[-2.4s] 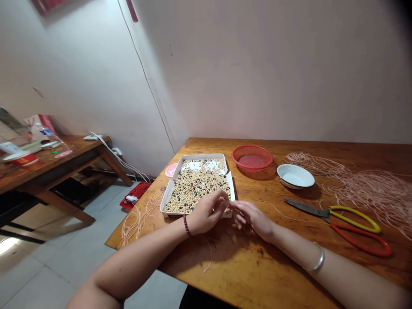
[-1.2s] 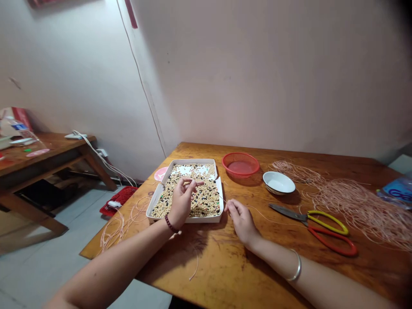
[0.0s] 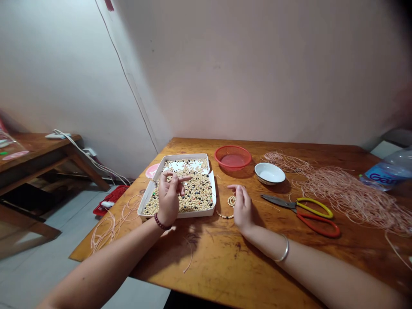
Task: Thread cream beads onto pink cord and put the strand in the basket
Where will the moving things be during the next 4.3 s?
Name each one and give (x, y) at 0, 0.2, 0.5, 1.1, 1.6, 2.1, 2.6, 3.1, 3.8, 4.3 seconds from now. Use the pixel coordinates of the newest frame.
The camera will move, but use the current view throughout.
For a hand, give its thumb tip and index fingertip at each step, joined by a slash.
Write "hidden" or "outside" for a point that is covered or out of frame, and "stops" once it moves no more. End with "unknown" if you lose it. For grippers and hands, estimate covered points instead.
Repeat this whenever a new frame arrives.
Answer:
pink cord strung with cream beads: (230, 207) (231, 206) (233, 205) (233, 199) (232, 204) (231, 208) (232, 210) (234, 212) (284, 290) (281, 307)
left hand: (179, 175)/(174, 177) (183, 178)/(179, 179) (184, 178)/(181, 180) (189, 182)/(188, 183) (207, 198)/(206, 206) (197, 189)/(201, 194) (182, 181)/(186, 176) (197, 188)/(194, 177) (135, 215)/(137, 198) (155, 233)/(160, 239)
right hand: (238, 188)/(228, 189) (217, 207)/(212, 202) (208, 245)/(200, 246) (213, 207)/(208, 207) (215, 198)/(213, 201) (250, 196)/(252, 192) (265, 190)/(265, 189) (250, 191)/(252, 183) (350, 201)/(348, 199) (392, 205)/(395, 198)

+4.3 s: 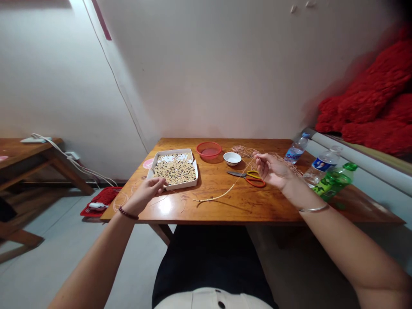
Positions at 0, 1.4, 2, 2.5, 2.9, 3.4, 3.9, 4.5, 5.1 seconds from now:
pink cord strung with cream beads: (220, 197) (220, 197) (219, 198) (220, 197) (220, 197) (220, 198) (220, 198) (220, 196) (224, 181)
left hand: (167, 179)/(167, 187) (216, 169)/(216, 168) (215, 165)/(213, 168) (214, 164)/(215, 171) (212, 164)/(212, 171) (218, 170)/(215, 173) (215, 171)/(215, 170) (213, 168)/(214, 168) (201, 160)/(203, 164)
right hand: (257, 157)/(257, 154) (214, 172)/(213, 173) (212, 171)/(210, 173) (214, 166)/(213, 171) (216, 163)/(216, 169) (215, 165)/(214, 169) (215, 165)/(213, 170) (221, 159)/(216, 164) (230, 155)/(227, 161)

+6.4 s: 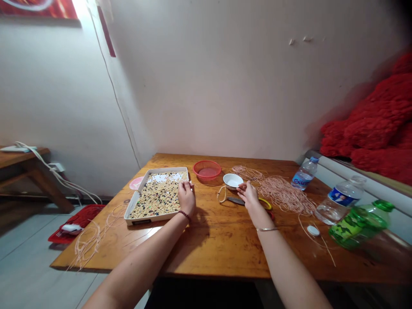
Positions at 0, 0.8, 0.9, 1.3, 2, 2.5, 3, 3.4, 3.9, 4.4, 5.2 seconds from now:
pink cord strung with cream beads: (222, 194) (221, 202) (217, 206) (216, 208) (221, 206) (216, 200) (216, 203) (216, 197) (213, 200) stops
left hand: (187, 181)/(190, 185) (186, 182)/(189, 185) (187, 181)/(190, 186) (202, 186)/(202, 191) (219, 202)/(218, 201) (215, 194)/(214, 195) (214, 193)/(214, 193) (213, 192)/(214, 193) (213, 190)/(213, 196) (214, 191)/(214, 195) (214, 194)/(215, 192)
right hand: (248, 182)/(243, 184) (224, 186)/(224, 191) (217, 197)/(218, 196) (215, 203)/(215, 204) (226, 186)/(228, 189) (222, 189)/(225, 191) (217, 194)/(217, 197) (223, 187)/(223, 190) (218, 191)/(217, 195) stops

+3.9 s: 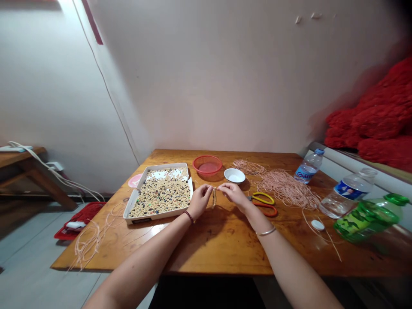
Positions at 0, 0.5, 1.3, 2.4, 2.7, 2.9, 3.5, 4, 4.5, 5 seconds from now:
pink cord strung with cream beads: (214, 197) (214, 197) (214, 197) (214, 199) (214, 199) (214, 200) (220, 201) (220, 200) (219, 203) (219, 206)
left hand: (214, 187)/(214, 192) (214, 187)/(214, 191) (215, 191)/(216, 188) (214, 188)/(213, 191) (214, 187)/(213, 192) (214, 189)/(214, 192) (219, 195)/(219, 198) (217, 193)/(219, 194) (216, 190)/(214, 191) (210, 186)/(209, 184)
right hand: (219, 187)/(218, 191) (215, 188)/(215, 193) (218, 187)/(217, 192) (217, 190)/(217, 195) (219, 188)/(221, 195) (221, 187)/(225, 193) (230, 176)/(223, 183) (227, 181)/(227, 176) (220, 188)/(216, 187) (217, 191)/(216, 193)

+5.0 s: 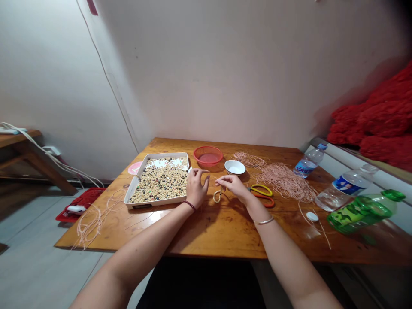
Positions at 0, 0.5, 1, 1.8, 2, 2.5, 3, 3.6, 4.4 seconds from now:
left hand: (209, 176)/(209, 174) (213, 178)/(212, 181) (217, 182)/(216, 183) (221, 186)/(221, 185) (221, 185)/(221, 185) (218, 183)/(218, 183) (215, 182)/(214, 183) (216, 182)/(214, 183) (219, 182)/(217, 184)

